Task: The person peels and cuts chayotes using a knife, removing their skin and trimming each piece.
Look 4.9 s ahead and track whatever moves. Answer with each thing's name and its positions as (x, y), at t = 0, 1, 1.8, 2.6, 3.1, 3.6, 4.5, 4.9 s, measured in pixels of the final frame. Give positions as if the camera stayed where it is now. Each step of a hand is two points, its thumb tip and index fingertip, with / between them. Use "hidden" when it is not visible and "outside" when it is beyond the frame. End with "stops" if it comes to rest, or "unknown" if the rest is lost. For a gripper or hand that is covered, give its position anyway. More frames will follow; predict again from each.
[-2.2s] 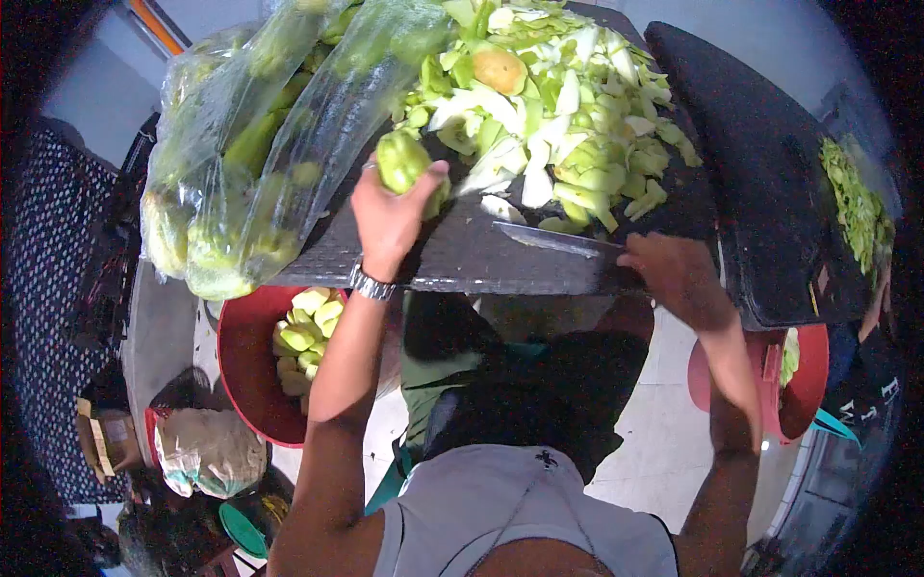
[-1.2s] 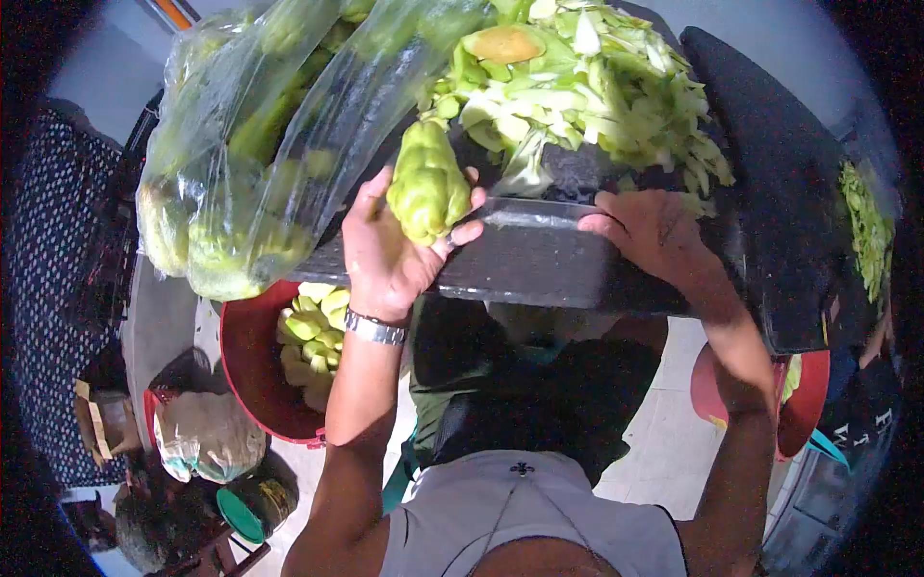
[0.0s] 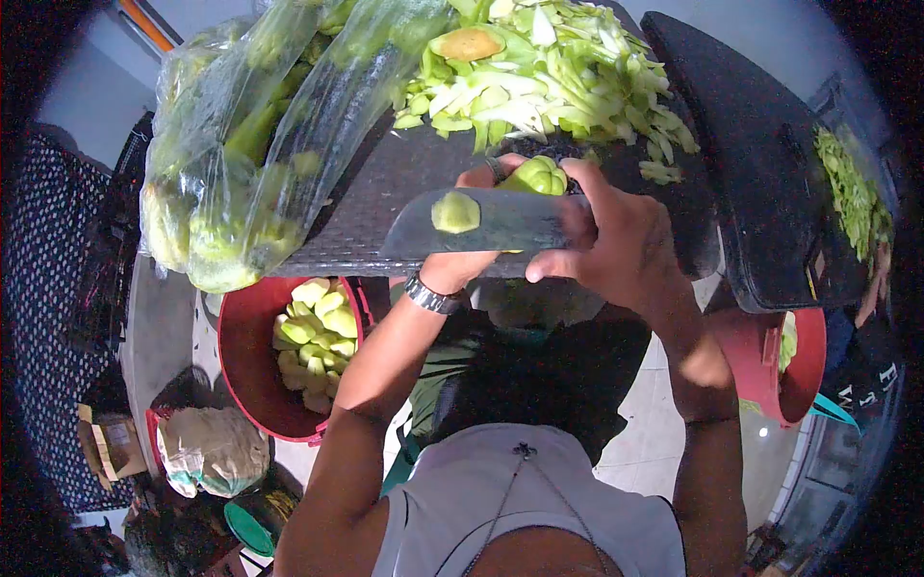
green chayote: (534, 182) (522, 206) (457, 179) (504, 176) (512, 189) (475, 166) (508, 189) (511, 187)
large kitchen knife: (491, 221) (486, 150) (533, 105) (583, 155) (597, 155) (604, 136) (481, 198) (463, 241)
left hand: (534, 203)/(527, 168) (538, 218)/(520, 192) (419, 143)/(474, 137) (504, 133)/(523, 142) (504, 143)/(540, 152) (441, 138)/(483, 134) (462, 151)/(506, 156) (472, 146)/(513, 153)
right hand: (533, 264)/(567, 171) (532, 192)/(546, 174) (580, 116)/(608, 140) (618, 193)/(644, 158) (623, 194)/(660, 160) (626, 199)/(653, 184) (538, 241)/(576, 209) (523, 273)/(558, 244)

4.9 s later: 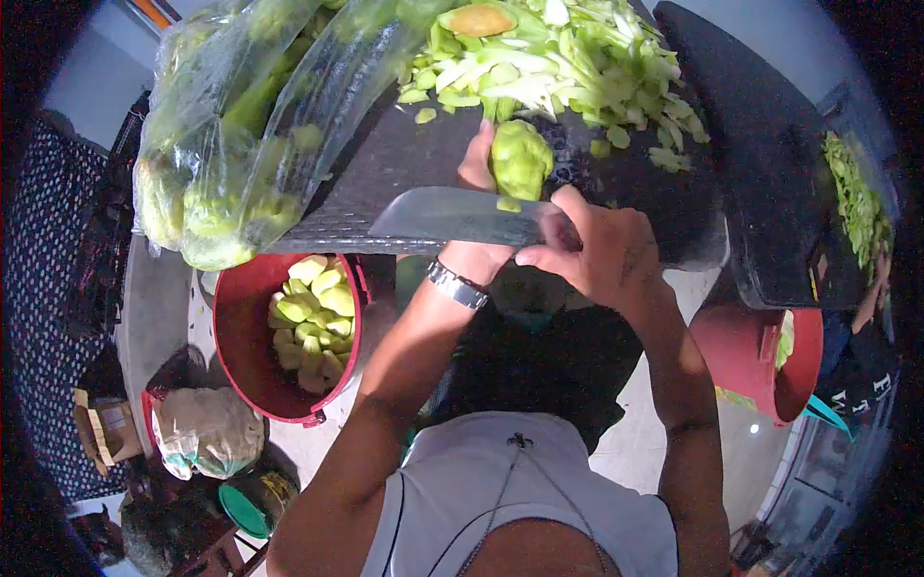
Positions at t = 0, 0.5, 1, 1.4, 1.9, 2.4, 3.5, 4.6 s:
green chayote: (520, 164) (521, 165) (523, 176) (500, 163) (521, 160) (491, 156) (522, 163) (522, 156)
large kitchen knife: (469, 218) (473, 226) (514, 181) (559, 88) (492, 165) (574, 79) (566, 89) (487, 200)
left hand: (481, 122)/(523, 130) (479, 119)/(508, 128) (483, 128)/(522, 139) (460, 120)/(513, 128) (477, 115)/(517, 139) (449, 112)/(500, 127) (489, 113)/(534, 134) (488, 119)/(524, 124)
right hand: (530, 253)/(567, 225) (528, 256)/(562, 221) (560, 212)/(599, 182) (590, 123)/(617, 119) (545, 198)/(580, 175) (604, 124)/(625, 130) (600, 127)/(610, 166) (547, 232)/(579, 204)

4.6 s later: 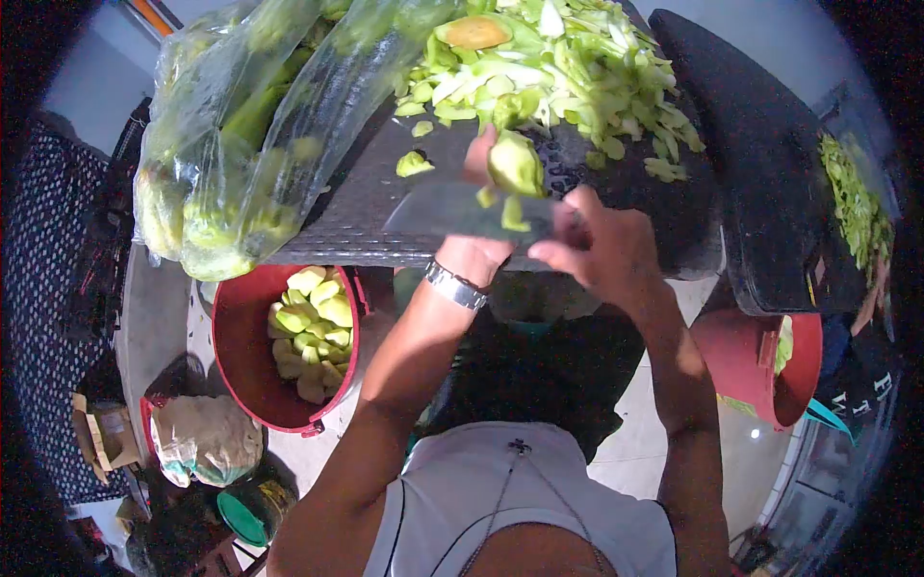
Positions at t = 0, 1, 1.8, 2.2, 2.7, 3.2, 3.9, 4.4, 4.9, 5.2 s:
green chayote: (517, 169) (521, 179) (521, 197) (533, 173) (515, 193) (513, 176) (524, 182) (511, 176) (541, 165) (531, 189)
large kitchen knife: (482, 213) (472, 234) (513, 173) (480, 226) (600, 97) (473, 226) (508, 177) (589, 115) (496, 203) (585, 121)
left hand: (483, 132)/(519, 137) (489, 137)/(528, 148) (498, 146)/(522, 142) (530, 157)/(541, 155) (487, 139)/(527, 156) (501, 128)/(525, 143) (490, 120)/(520, 120) (481, 118)/(523, 125) (574, 217)/(540, 139) (565, 238)/(543, 160)
right hand: (542, 245)/(573, 216) (534, 263)/(568, 238) (564, 218)/(605, 195) (536, 258)/(575, 227) (621, 151)/(645, 162) (528, 267)/(569, 227) (558, 232)/(600, 209) (624, 153)/(644, 169) (558, 231)/(588, 203) (610, 169)/(636, 162)

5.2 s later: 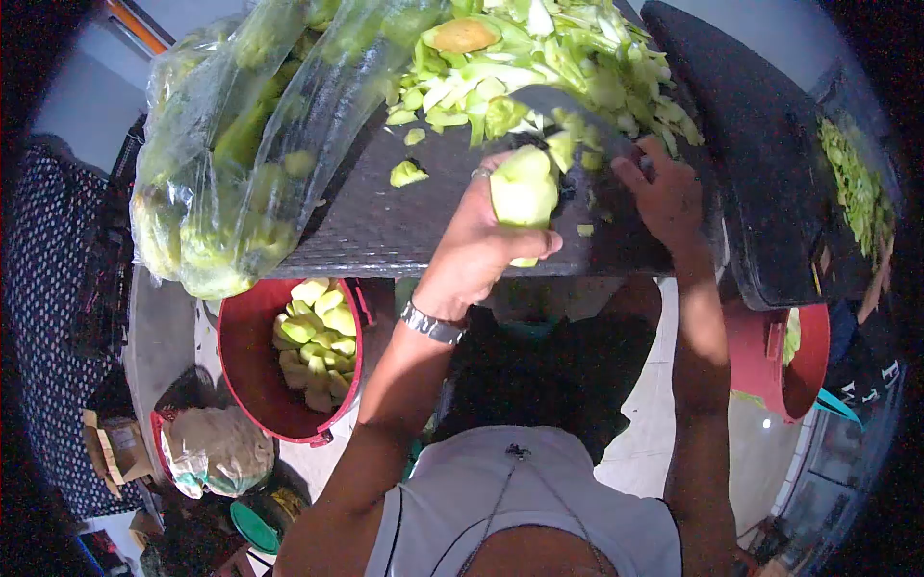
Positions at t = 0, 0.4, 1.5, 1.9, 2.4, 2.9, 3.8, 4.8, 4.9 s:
green chayote: (524, 195) (537, 192) (511, 202) (514, 211) (526, 197) (549, 187) (515, 178) (518, 183) (516, 189)
large kitchen knife: (577, 121) (506, 190) (573, 120) (498, 164) (568, 122) (503, 229) (484, 214) (479, 247) (478, 255)
left hand: (561, 244)/(535, 164) (568, 234)/(535, 163) (463, 149)/(516, 163) (523, 197)/(523, 170) (557, 225)/(544, 173) (560, 240)/(536, 168) (542, 240)/(519, 164) (490, 129)/(532, 148) (491, 130)/(531, 150)
right hand: (606, 169)/(632, 161) (567, 218)/(597, 200) (609, 160)/(634, 161) (558, 215)/(590, 206) (601, 164)/(621, 167) (569, 248)/(595, 206) (554, 240)/(581, 211) (531, 285)/(575, 239) (529, 293)/(575, 241)

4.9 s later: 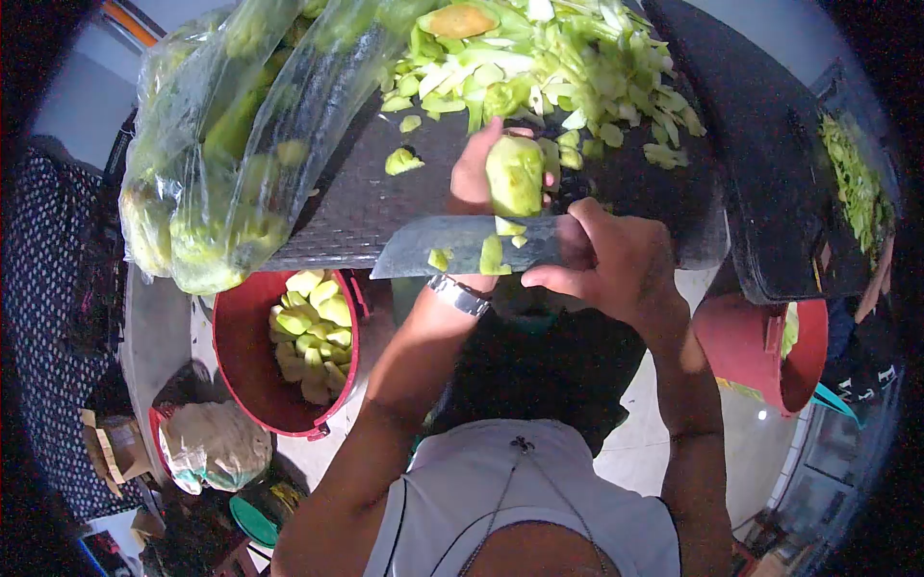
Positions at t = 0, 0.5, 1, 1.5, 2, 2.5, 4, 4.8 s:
green chayote: (515, 177) (520, 185) (519, 188) (518, 191) (531, 195) (528, 171) (515, 172) (513, 196)
large kitchen knife: (476, 247) (472, 257) (547, 124) (542, 139) (502, 187) (486, 211) (463, 236) (504, 157)
left hand: (491, 117)/(531, 138) (485, 118)/(525, 134) (486, 121)/(528, 137) (484, 126)/(521, 133) (501, 124)/(539, 142) (488, 123)/(530, 137) (487, 115)/(528, 144) (478, 134)/(523, 144)
right hand: (530, 286)/(577, 232) (531, 288)/(574, 240) (593, 189)/(622, 177) (589, 194)/(622, 180) (553, 231)/(591, 198) (549, 240)/(581, 200) (515, 268)/(556, 225) (556, 204)/(594, 182)

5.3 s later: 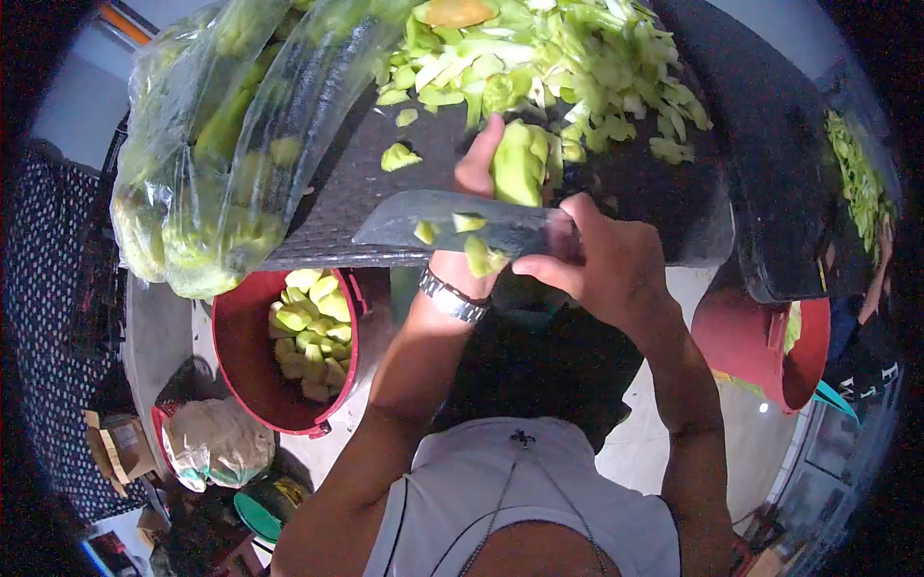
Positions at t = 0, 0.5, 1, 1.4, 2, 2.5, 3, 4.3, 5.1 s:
green chayote: (520, 166) (532, 167) (540, 164) (528, 188) (530, 195) (513, 171) (519, 176) (525, 199) (521, 205)
large kitchen knife: (462, 225) (468, 231) (480, 208) (523, 147) (493, 195) (484, 201) (466, 248) (564, 125) (496, 191)
left hand: (489, 116)/(536, 128) (492, 119)/(548, 137) (494, 130)/(553, 141) (490, 131)/(541, 147) (496, 142)/(532, 150) (468, 129)/(517, 132) (476, 120)/(533, 124) (493, 143)/(541, 153) (483, 142)/(537, 148)
right hand: (526, 267)/(566, 225) (527, 265)/(569, 212) (538, 256)/(586, 216) (587, 183)/(619, 169) (563, 221)/(601, 195) (551, 241)/(591, 218) (533, 285)/(574, 240) (591, 199)/(605, 190) (561, 231)/(599, 203)

